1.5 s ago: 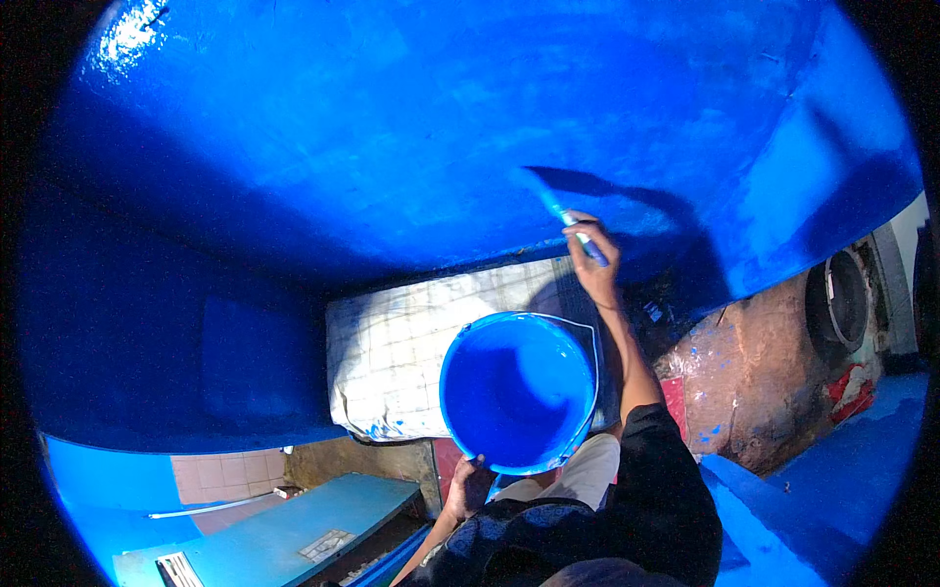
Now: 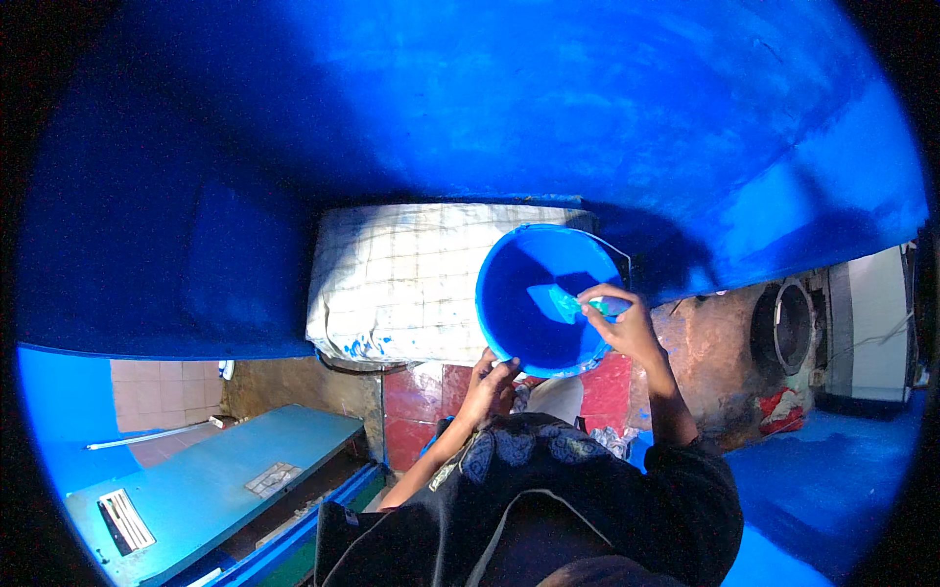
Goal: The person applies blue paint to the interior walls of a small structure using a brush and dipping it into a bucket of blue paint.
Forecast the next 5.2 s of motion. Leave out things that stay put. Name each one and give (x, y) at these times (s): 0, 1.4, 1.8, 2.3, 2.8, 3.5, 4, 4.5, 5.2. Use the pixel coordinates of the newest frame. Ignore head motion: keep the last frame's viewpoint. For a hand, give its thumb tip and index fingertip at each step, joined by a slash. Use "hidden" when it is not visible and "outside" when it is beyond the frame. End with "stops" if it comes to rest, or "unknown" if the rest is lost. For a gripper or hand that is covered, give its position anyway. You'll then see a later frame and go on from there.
blue paint bucket: (551, 301) (464, 291) (471, 291) (475, 291) (487, 287) (460, 268) (449, 285) (458, 290) (459, 300)
paintbrush: (573, 305) (537, 276) (547, 274) (556, 272) (576, 267) (577, 132) (619, 127) (593, 139) (551, 152)
left hand: (512, 364)/(514, 350) (429, 370)/(437, 345) (430, 371)/(443, 347) (438, 369)/(446, 349) (446, 366)/(454, 345) (421, 348)/(434, 338) (413, 364)/(425, 360) (418, 370)/(431, 361) (414, 380)/(428, 378)
right hand: (586, 306)/(585, 301) (557, 294)/(552, 288) (567, 289)/(565, 284) (581, 286)/(578, 280) (604, 274)/(601, 268) (601, 156)/(599, 149) (625, 150)/(625, 144) (594, 162)/(593, 157) (555, 176)/(555, 169)

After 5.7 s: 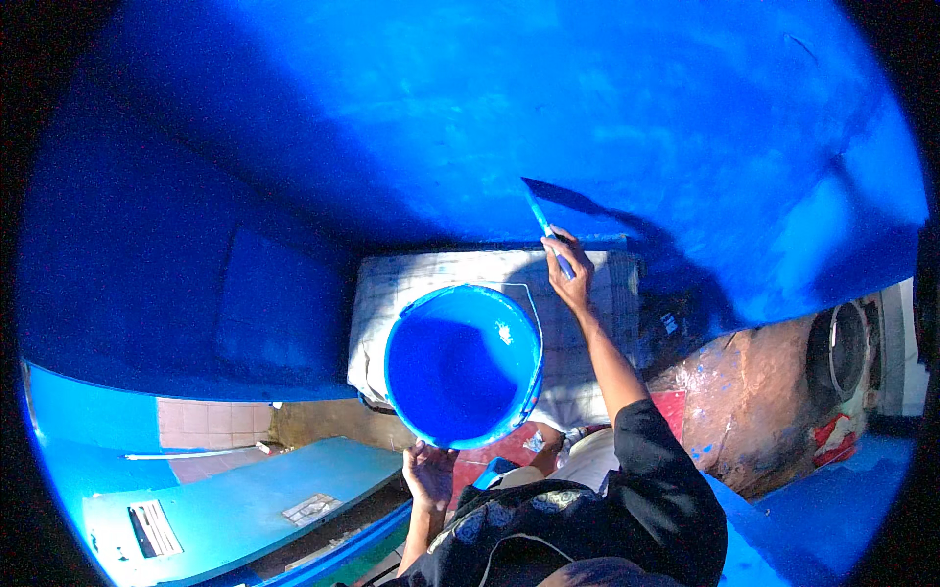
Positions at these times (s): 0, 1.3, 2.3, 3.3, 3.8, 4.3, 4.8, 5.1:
blue paint bucket: (463, 367) (450, 369) (443, 378) stops
paintbrush: (545, 226) (588, 219) (587, 240) (608, 213) (597, 211) (624, 228) (559, 208) (533, 229)
left hand: (407, 442)/(430, 431) (389, 445)/(416, 426) (391, 455)/(413, 441) (385, 446)/(410, 429) (382, 443)/(411, 430) (380, 449)/(413, 431) (388, 449)/(417, 431) (399, 454)/(414, 439)
right hand: (549, 249)/(547, 242) (589, 246)/(587, 235) (574, 277)/(576, 261) (611, 249)/(610, 244) (598, 250)/(599, 243) (626, 270)/(624, 263) (563, 240)/(561, 237) (538, 264)/(537, 258)

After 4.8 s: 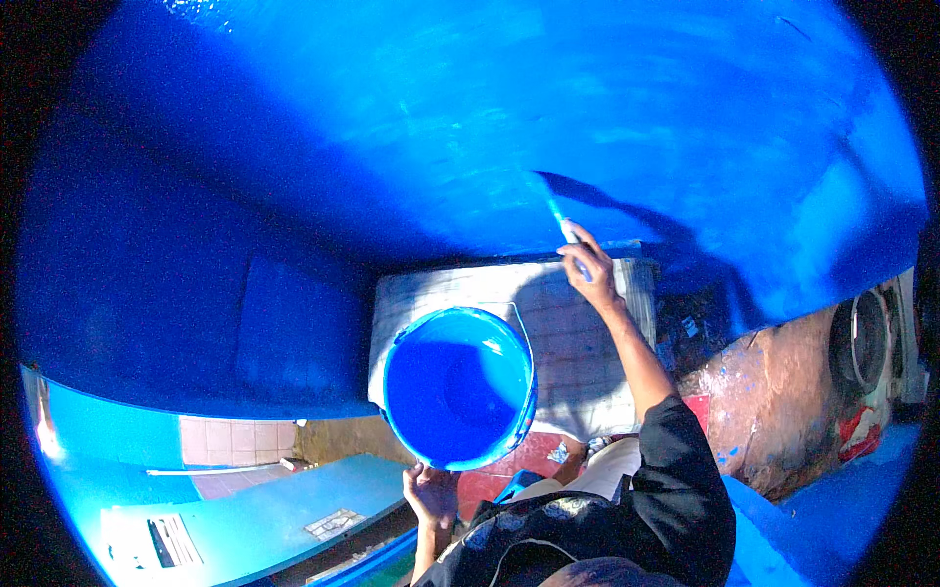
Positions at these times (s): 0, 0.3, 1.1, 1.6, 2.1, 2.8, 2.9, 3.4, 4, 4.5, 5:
blue paint bucket: (458, 389) (456, 390) (469, 382) (526, 371) (519, 363) (479, 356) (471, 360) (492, 358) (458, 377) (451, 368) (455, 376)
paintbrush: (561, 220) (537, 243) (498, 372) (530, 378) (548, 385) (584, 314) (576, 319) (545, 296) outside outside hidden
left hand: (404, 463)/(433, 446) (415, 468)/(429, 454) (425, 459)/(442, 444) (479, 443)/(491, 421) (483, 432)/(491, 414) (445, 435)/(458, 420) (444, 441)/(452, 411) (457, 433)/(457, 418) (437, 459)/(442, 434) (431, 446)/(432, 428) (431, 454)/(437, 438)
right hand: (568, 252)/(565, 249) (545, 278)/(544, 272) (531, 374)/(524, 372) (535, 389)/(534, 381) (549, 389)/(551, 383) (612, 283)/(607, 286) (592, 286)/(593, 291) (558, 264)/(564, 260) outside outside unknown

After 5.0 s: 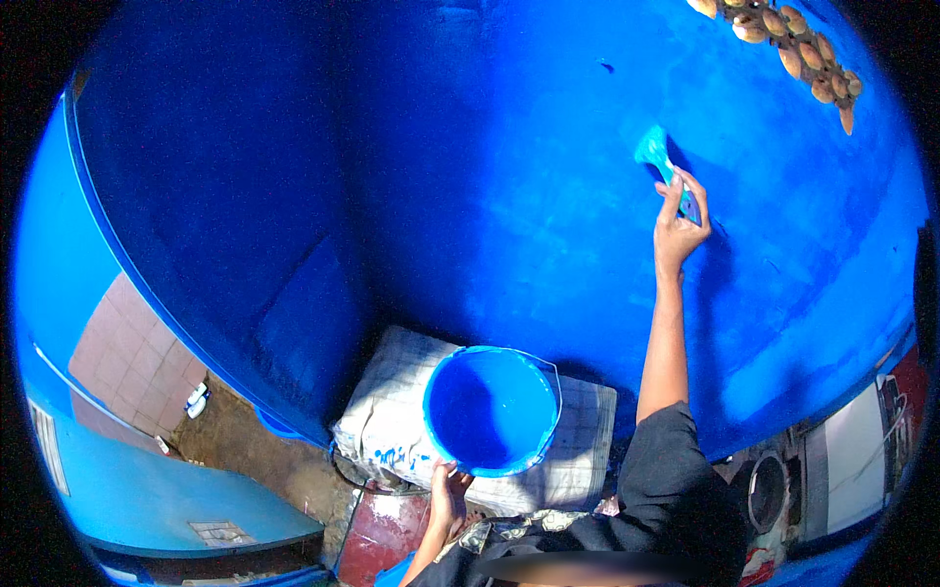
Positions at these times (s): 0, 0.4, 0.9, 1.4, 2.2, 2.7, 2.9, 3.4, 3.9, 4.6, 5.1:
paintbrush: (660, 158) (679, 136) (655, 120) (694, 126) (621, 149) (576, 118) (604, 120) (540, 106) (562, 154) (608, 180) (591, 200)
right hand: (672, 177)/(673, 169) (697, 147)/(695, 141) (680, 127)/(678, 125) (715, 132)/(713, 129) (642, 161)/(641, 155) (592, 126)/(591, 120) (621, 124)/(620, 119) (552, 109)/(553, 103) (580, 170)/(580, 162) (620, 195)/(621, 188) (604, 216)/(606, 210)

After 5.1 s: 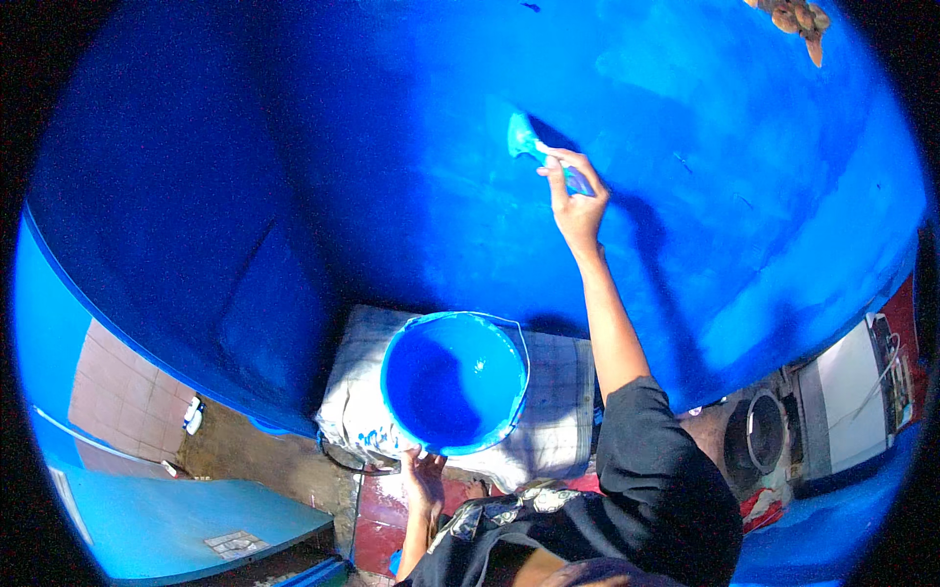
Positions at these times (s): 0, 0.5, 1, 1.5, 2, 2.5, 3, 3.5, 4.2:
paintbrush: (533, 145) (590, 191) (633, 187) (622, 192) (588, 187) (598, 199) (578, 208) (653, 200) (645, 179)
right hand: (550, 162)/(551, 154) (607, 218)/(609, 210) (639, 208)/(642, 200) (628, 214)/(629, 208) (591, 205)/(594, 199) (604, 221)/(604, 215) (585, 227)/(588, 221) (645, 216)/(646, 209) (633, 202)/(637, 192)

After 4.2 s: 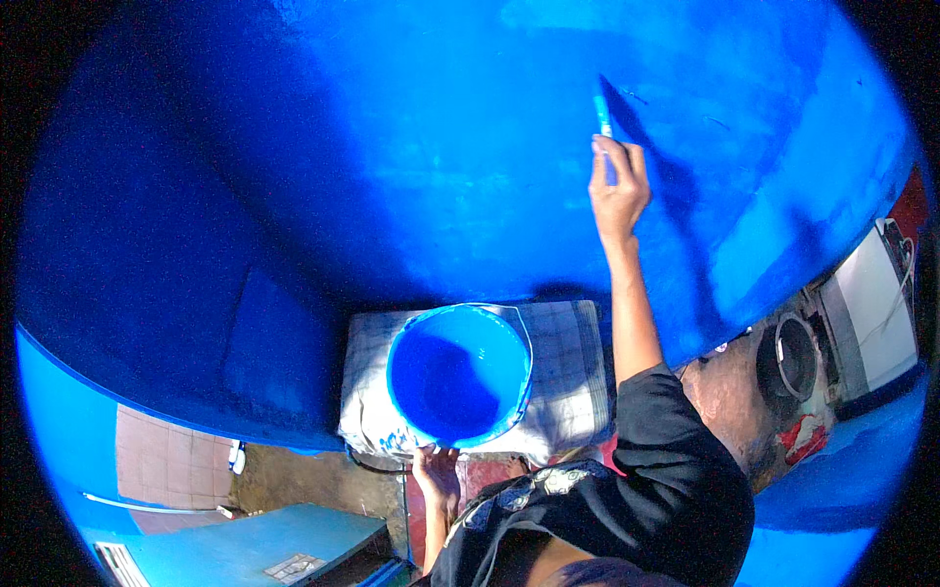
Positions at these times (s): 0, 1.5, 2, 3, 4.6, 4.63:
blue paint bucket: (460, 376) (459, 380) (470, 378) (485, 386) (598, 361) (599, 360)
paintbrush: (604, 122) (656, 133) (666, 160) (682, 183) (610, 366) (613, 368)
left hand: (423, 444)/(430, 443) (422, 453)/(430, 450) (432, 455)/(444, 449) (457, 471)/(461, 450) (542, 425)/(552, 407) (543, 424)/(552, 406)
right hand: (597, 149)/(598, 138) (651, 157)/(652, 148) (673, 178)/(673, 171) (678, 202)/(679, 195) (601, 370)/(602, 364) (606, 368)/(607, 363)

